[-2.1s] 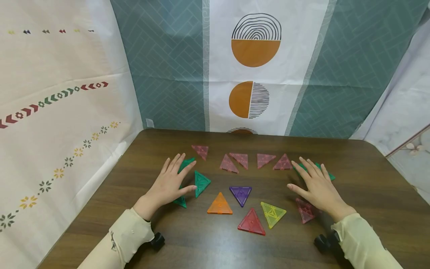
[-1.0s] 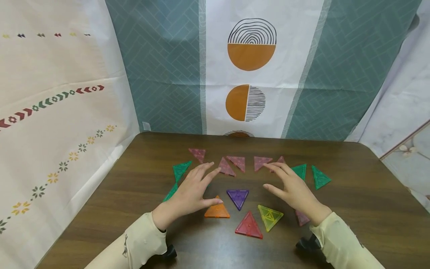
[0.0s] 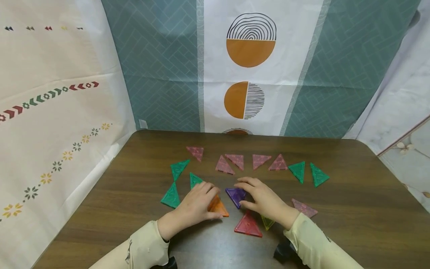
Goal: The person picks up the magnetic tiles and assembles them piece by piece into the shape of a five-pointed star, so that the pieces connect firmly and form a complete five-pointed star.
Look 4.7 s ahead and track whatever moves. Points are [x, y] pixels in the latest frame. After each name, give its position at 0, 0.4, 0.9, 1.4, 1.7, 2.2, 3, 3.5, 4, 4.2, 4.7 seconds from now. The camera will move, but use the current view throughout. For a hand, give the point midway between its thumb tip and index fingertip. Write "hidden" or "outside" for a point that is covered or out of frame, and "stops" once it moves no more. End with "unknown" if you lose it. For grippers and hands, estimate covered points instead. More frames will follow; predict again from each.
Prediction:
purple triangle tile: [236, 195] [235, 195] [235, 196] [235, 198] [233, 201] [234, 200] [233, 202] [233, 202] [233, 202] [234, 203] [232, 207]
left hand: [219, 206] [220, 208] [220, 208] [221, 207] [221, 207] [226, 208] [226, 209] stops
right hand: [235, 195] [233, 200] [232, 201] [231, 205] [229, 207] [233, 201] [242, 224] [242, 222] [243, 221] stops

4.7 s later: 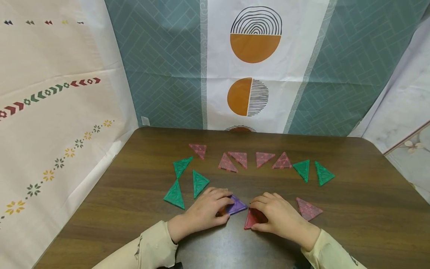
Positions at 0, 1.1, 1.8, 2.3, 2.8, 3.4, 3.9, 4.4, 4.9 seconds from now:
orange triangle tile: [220, 208] [221, 194] [222, 195] [228, 200] [231, 200] [235, 201] stops
purple triangle tile: [236, 205] [236, 212] [237, 212] [237, 211] [238, 212] [244, 211] stops
red triangle tile: [253, 218] [248, 208] [249, 207] [250, 206] [252, 207] [257, 206] [258, 206] [259, 208] [259, 212]
yellow triangle tile: hidden hidden [273, 206] [278, 204] [276, 198] [268, 189] [253, 186] [240, 187] [233, 189]
left hand: [230, 210] [230, 214] [230, 214] [231, 213] [231, 211] [237, 211] stops
right hand: [248, 218] [244, 211] [260, 207] [271, 207] [273, 200] [269, 192] [254, 189] [240, 189] [234, 191]

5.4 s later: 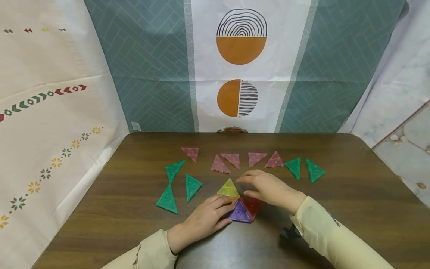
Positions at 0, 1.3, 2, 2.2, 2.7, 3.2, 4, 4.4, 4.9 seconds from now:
pink equilateral triangle tile: hidden [295, 203] [290, 202] [287, 200] [280, 195] [273, 192] [258, 190] [249, 192] [248, 192]
right hand: [239, 188] [294, 208] [289, 206] [285, 202] [276, 196] [272, 192] [256, 191] [249, 192] [246, 192]

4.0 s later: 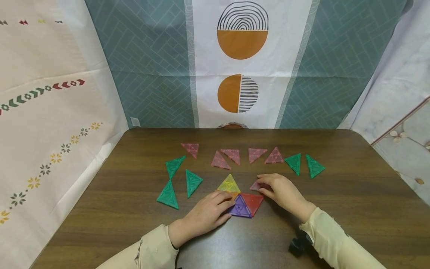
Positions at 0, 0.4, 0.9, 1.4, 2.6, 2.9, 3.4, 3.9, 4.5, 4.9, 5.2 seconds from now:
pink equilateral triangle tile: [259, 186] [250, 188] stops
left hand: [232, 209] [233, 209] [233, 209] [233, 209] [232, 210] [232, 209] [234, 209] [229, 176] [224, 161] stops
right hand: [256, 187] [250, 188] [247, 188] [246, 188] [245, 189] [245, 189] [246, 187] [250, 169] [237, 156] [234, 158] [232, 161]

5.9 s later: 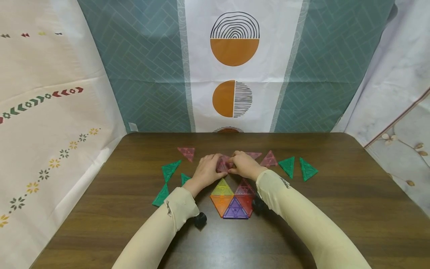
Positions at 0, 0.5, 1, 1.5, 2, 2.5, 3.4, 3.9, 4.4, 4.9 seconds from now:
pink right-angled triangle tile: [255, 155] [255, 155] [255, 155] [255, 155] [250, 158] [250, 157] [246, 160] stops
pink right-angled triangle tile: [269, 161] [269, 161] [269, 159] [268, 158] [269, 159] [268, 161] [263, 162] [259, 164] [255, 163] [255, 163]
left hand: [223, 166] [222, 166] [229, 159] [240, 159] [246, 160] [246, 161] [244, 168] stops
right hand: [226, 169] [229, 166] [245, 158] [258, 155] [264, 159] [263, 162] [258, 165] [254, 167] stops

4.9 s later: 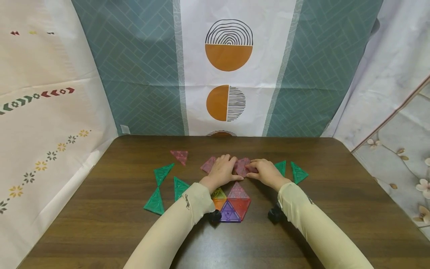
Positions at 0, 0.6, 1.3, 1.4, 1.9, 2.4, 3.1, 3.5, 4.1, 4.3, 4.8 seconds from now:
green triangle tile: [282, 166] [282, 166] [282, 166] [282, 166] [282, 166] [284, 167] [286, 167] [284, 168] [280, 171] [279, 172] [278, 175]
green triangle tile: [298, 173] [298, 173] [298, 173] [298, 173] [296, 171] [298, 171] [300, 171] [299, 172] [293, 173] [291, 175] [288, 177]
left hand: [238, 173] [247, 165] [266, 167] [268, 168] [273, 171] [280, 174] [279, 174] [278, 175] [274, 178] [273, 179] [272, 183]
right hand: [244, 171] [254, 165] [272, 162] [275, 162] [285, 166] [290, 169] [292, 171] [291, 172] [285, 174] [283, 175] [280, 178]

